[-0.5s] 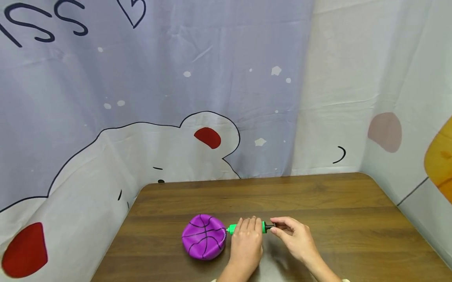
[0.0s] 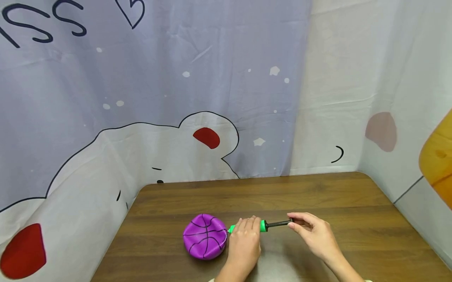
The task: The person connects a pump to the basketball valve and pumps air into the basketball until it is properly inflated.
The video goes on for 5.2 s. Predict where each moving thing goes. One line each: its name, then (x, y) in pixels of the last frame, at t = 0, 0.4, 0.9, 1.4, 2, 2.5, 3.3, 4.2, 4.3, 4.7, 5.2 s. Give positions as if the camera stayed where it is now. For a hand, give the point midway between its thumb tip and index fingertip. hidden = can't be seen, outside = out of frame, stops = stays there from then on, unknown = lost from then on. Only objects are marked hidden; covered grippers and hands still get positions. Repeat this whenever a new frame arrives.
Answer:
right hand: (285, 218) (298, 215) (279, 220) (266, 223) (292, 219) (293, 218) (264, 222) (298, 219) (297, 219) (282, 222) (265, 225)

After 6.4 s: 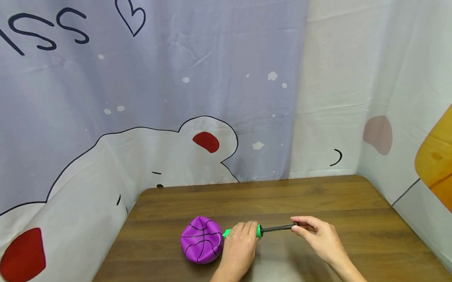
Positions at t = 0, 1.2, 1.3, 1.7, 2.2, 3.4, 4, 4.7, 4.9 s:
right hand: (288, 222) (279, 222) (286, 221) (292, 221) (270, 225) (289, 222) (265, 228) (292, 222) (293, 221)

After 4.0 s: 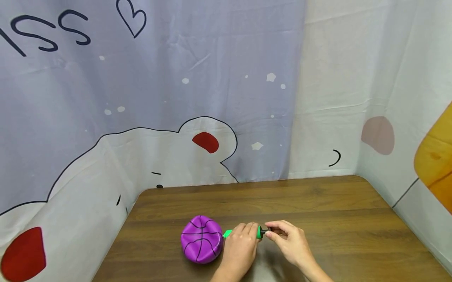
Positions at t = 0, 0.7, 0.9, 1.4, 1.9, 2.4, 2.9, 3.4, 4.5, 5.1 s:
right hand: (263, 228) (290, 221) (291, 220) (275, 224) (264, 230) (286, 221) (283, 222) (263, 227) (290, 220) (265, 228)

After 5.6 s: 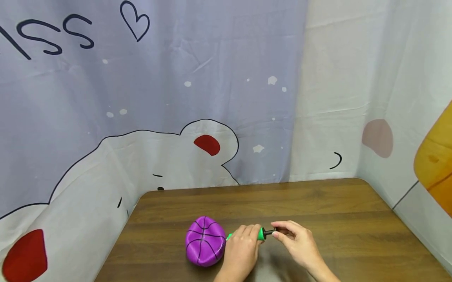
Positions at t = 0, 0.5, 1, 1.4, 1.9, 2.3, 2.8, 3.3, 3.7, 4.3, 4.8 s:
right hand: (269, 227) (294, 220) (277, 226) (265, 230) (274, 224) (292, 219) (279, 224) (264, 228) (272, 226) (291, 220) (270, 226)

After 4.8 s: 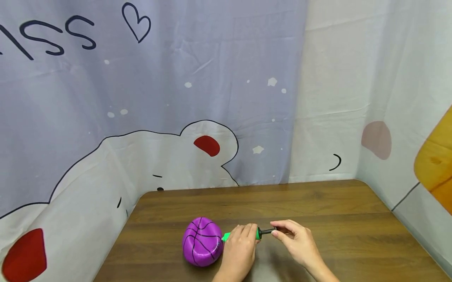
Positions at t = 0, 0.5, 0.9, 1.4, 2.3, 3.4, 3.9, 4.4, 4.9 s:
right hand: (268, 227) (263, 228) (279, 223) (285, 221) (267, 228) (267, 227) (267, 230) (290, 222) (275, 225)

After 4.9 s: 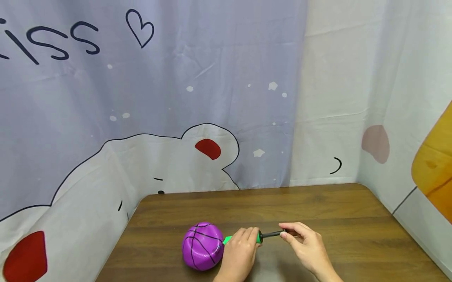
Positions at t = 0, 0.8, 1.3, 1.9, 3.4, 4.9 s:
right hand: (276, 228) (269, 231) (290, 223) (266, 230) (275, 227) (282, 229)

